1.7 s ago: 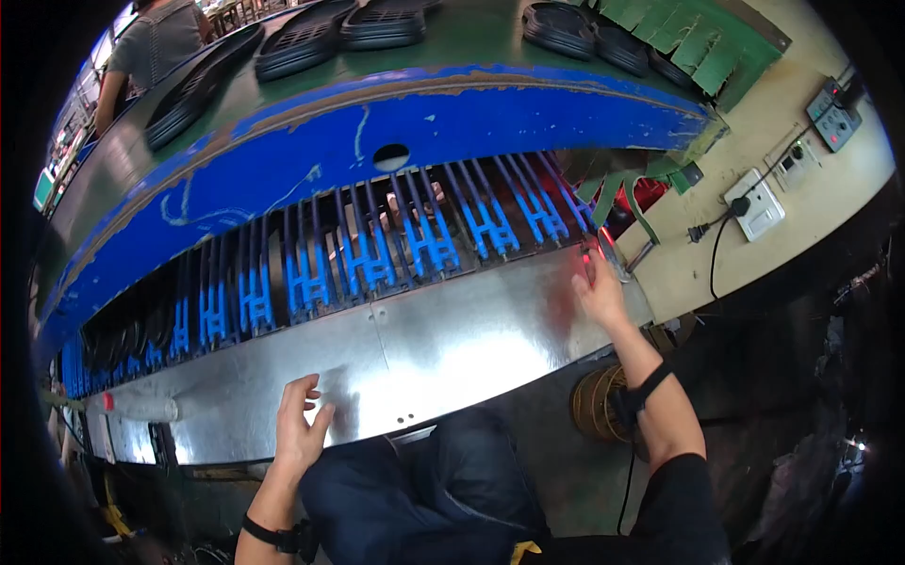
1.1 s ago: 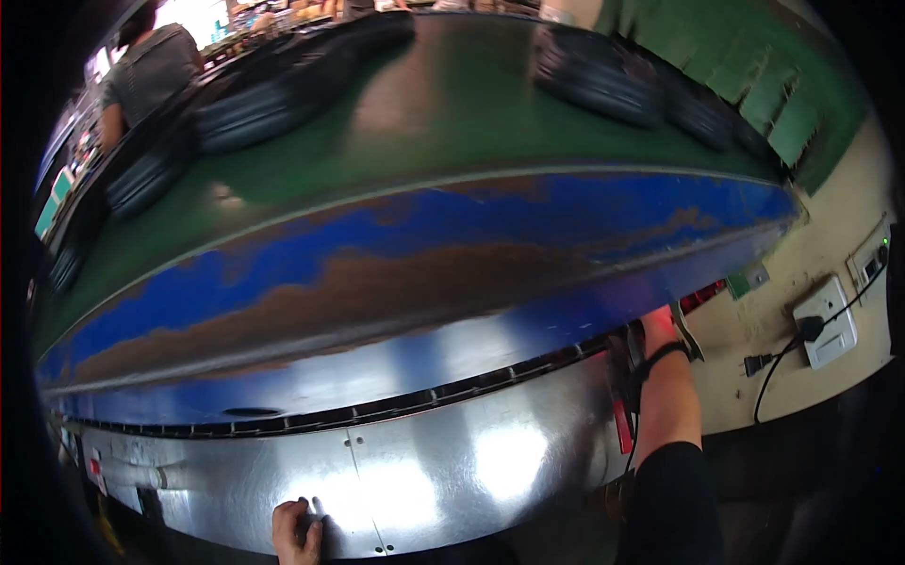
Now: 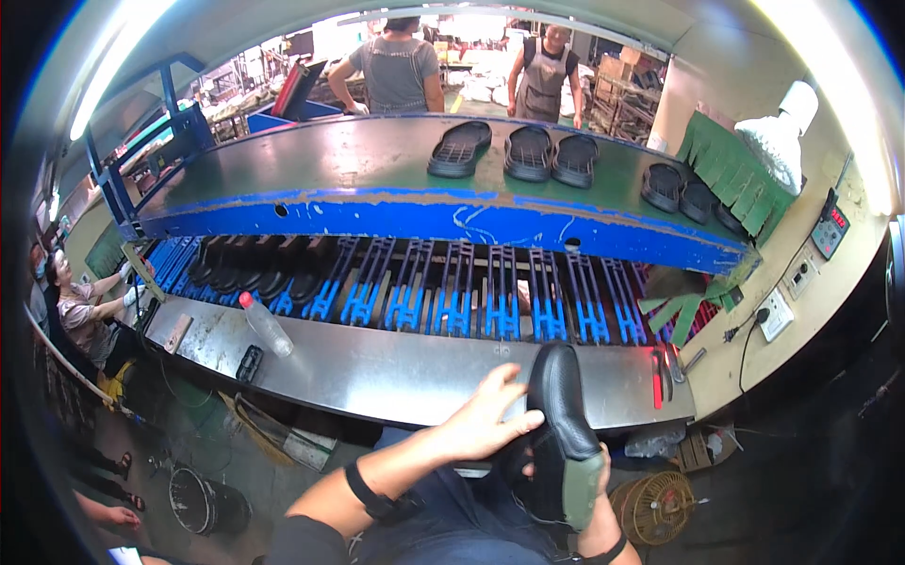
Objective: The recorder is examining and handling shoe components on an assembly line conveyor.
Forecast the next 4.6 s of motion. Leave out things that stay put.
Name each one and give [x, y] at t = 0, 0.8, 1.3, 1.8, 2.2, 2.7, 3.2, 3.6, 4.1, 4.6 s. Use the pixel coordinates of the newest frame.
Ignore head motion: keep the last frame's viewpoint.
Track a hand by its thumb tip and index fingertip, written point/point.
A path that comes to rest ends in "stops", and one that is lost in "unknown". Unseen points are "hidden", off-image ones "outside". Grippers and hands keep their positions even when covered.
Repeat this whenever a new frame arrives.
black shoe upper on green last: [561, 431] [626, 463] [626, 469] [612, 481] [539, 490] [537, 492] [534, 500] [493, 535] [493, 532] [493, 528]
black rubber sole: [728, 218] [728, 218] [749, 236] [659, 323] [431, 466] [429, 477] [399, 501] [454, 487] [462, 499] [465, 498]
left hand: [536, 424]/[524, 381] [720, 251]/[728, 211] [735, 237]/[735, 225] [607, 426]/[615, 413] [466, 542]/[458, 537] [414, 421]/[423, 412] [358, 452]/[419, 450] [429, 467]/[484, 458] [443, 485]/[492, 475] [444, 484]/[496, 475]
right hand: [610, 437]/[541, 435] [652, 467]/[604, 460] [639, 486]/[594, 480] [641, 467]/[599, 463] [569, 463]/[524, 469] [567, 467]/[518, 477] [571, 477]/[517, 485] [528, 524]/[484, 506] [528, 524]/[488, 512] [523, 518]/[489, 510]

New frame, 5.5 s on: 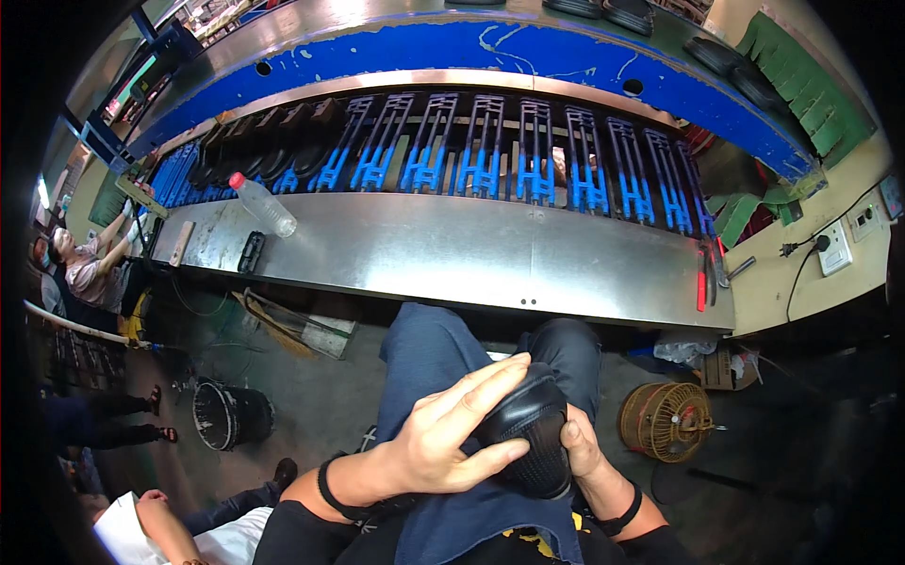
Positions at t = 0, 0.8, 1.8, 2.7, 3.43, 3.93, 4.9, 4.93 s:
black shoe upper on green last: [533, 441] [579, 421] [457, 396] [464, 401] [505, 374] [513, 373] [517, 340] [517, 338]
black rubber sole: [512, 400] [570, 353] [493, 343] [490, 345] [522, 313] [513, 387] [517, 357] [518, 355]
left hand: [522, 444]/[522, 365] [534, 396]/[563, 323] [437, 364]/[488, 323] [490, 354]/[463, 285] [494, 308]/[504, 312] [504, 294]/[517, 294] [512, 376]/[507, 351] [512, 374]/[507, 350]
right hand: [572, 424]/[522, 397] [613, 378]/[542, 382] [489, 387]/[497, 300] [496, 386]/[515, 326] [511, 434]/[487, 412] [542, 293]/[538, 300] [529, 382]/[538, 345] [528, 378]/[538, 343]

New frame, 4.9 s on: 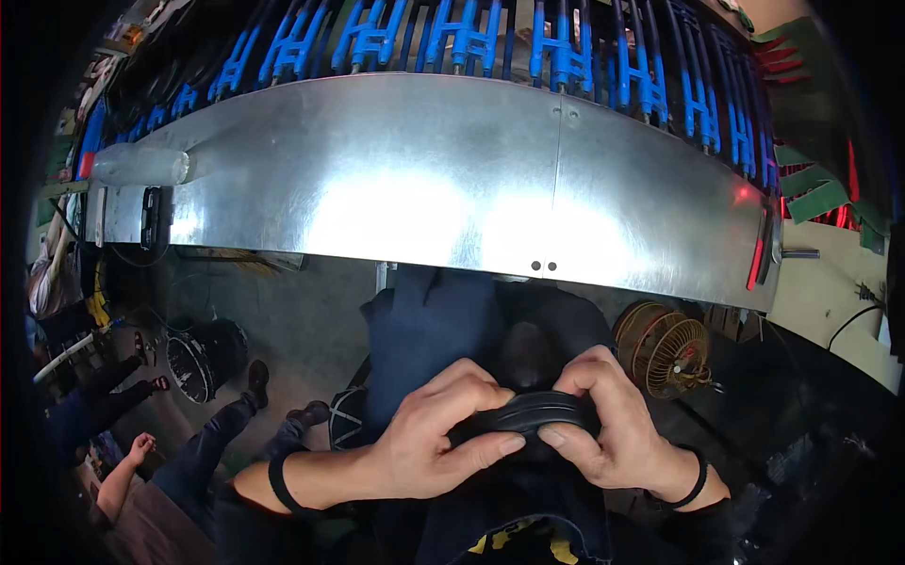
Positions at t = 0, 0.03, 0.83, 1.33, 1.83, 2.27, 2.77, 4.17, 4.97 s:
black shoe upper on green last: [527, 379] [528, 376] [533, 494] [582, 506] [519, 450] [476, 360] [563, 438] [383, 3] [383, 3]
black rubber sole: [526, 414] [527, 411] [529, 514] [667, 445] [537, 403] [500, 294] [579, 411] [382, 27] [382, 27]
left hand: [516, 448]/[511, 403] [516, 446]/[511, 400] [517, 564]/[566, 461] outside/[458, 329] [547, 448]/[554, 379] [469, 383]/[467, 318] [513, 448]/[547, 399] [670, 469]/[677, 428] [727, 513]/[722, 498]
right hand: [541, 454]/[563, 404] [539, 446]/[562, 396] [584, 545]/[530, 498] outside/[752, 375] [549, 452]/[581, 371] [537, 395]/[552, 325] [651, 425]/[618, 399] [831, 229]/[821, 201] [655, 297]/[664, 281]

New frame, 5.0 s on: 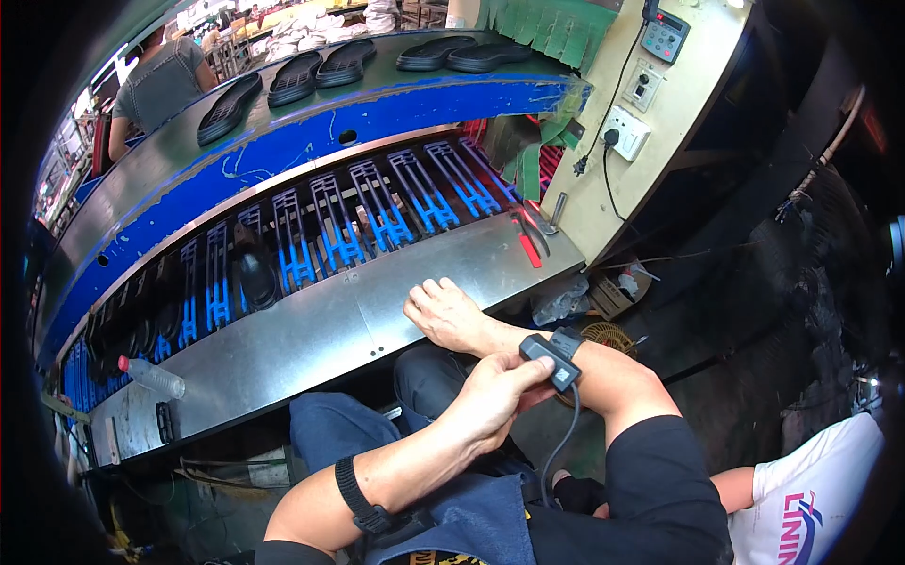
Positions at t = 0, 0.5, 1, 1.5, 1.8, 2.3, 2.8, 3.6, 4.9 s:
left hand: [546, 353]/[553, 355] [556, 342]/[542, 347] [502, 338]/[478, 339] [476, 358]/[470, 350] [469, 377]/[454, 361] [476, 375]/[460, 363] [479, 378]/[463, 364] [477, 401]/[473, 379] [312, 391]/[319, 389]
right hand: [420, 319]/[417, 309] [421, 274]/[409, 261] [379, 228]/[370, 216] [341, 246]/[333, 231] [339, 234]/[337, 223] [354, 234]/[351, 226] [381, 220]/[373, 216] [429, 201]/[414, 198] [444, 354]/[440, 351]

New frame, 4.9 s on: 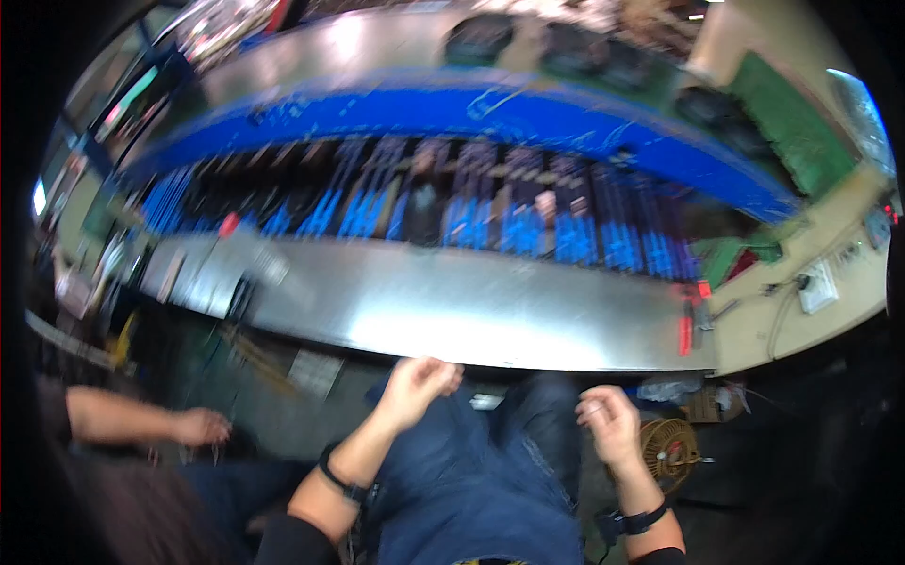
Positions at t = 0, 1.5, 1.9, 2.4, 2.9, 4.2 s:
black rubber sole: [478, 40] [478, 40] [478, 40] [478, 40] [478, 40] [676, 78]
black rubber sole: [571, 51] [571, 51] [571, 51] [571, 51] [571, 51] [720, 97]
black rubber sole: [628, 65] [628, 65] [628, 65] [628, 65] [628, 65] [751, 117]
black rubber sole: [707, 107] [707, 107] [707, 107] [707, 107] [707, 107] [777, 137]
left hand: [447, 365]/[453, 365] [481, 255]/[482, 231] [389, 267]/[388, 253] [369, 280]/[377, 277] [438, 175]/[442, 134] [669, 124]/[671, 72]
right hand: [592, 403]/[589, 396] [762, 197]/[774, 173] [752, 257]/[763, 234] [667, 374]/[681, 336] [752, 173]/[766, 137] [802, 228]/[815, 204]

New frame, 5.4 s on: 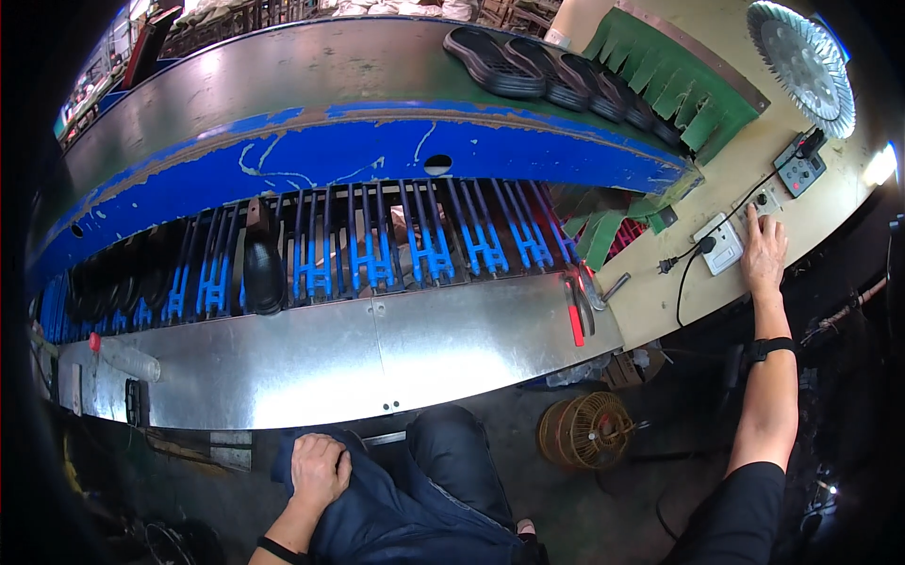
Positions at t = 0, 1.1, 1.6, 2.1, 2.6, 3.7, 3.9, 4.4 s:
left hand: [346, 456]/[341, 451] [346, 452]/[340, 445] [347, 450]/[340, 446] [345, 457]/[341, 453] [352, 462]/[346, 455] [357, 452]/[350, 448] [278, 444]/[264, 430] [146, 456]/[163, 443]
right hand: [757, 237]/[754, 205] [752, 231]/[753, 201] [769, 205]/[772, 162] [763, 225]/[772, 185] [564, 357]/[563, 332] [484, 352]/[491, 334] [481, 343]/[486, 319] [441, 409]/[430, 392]

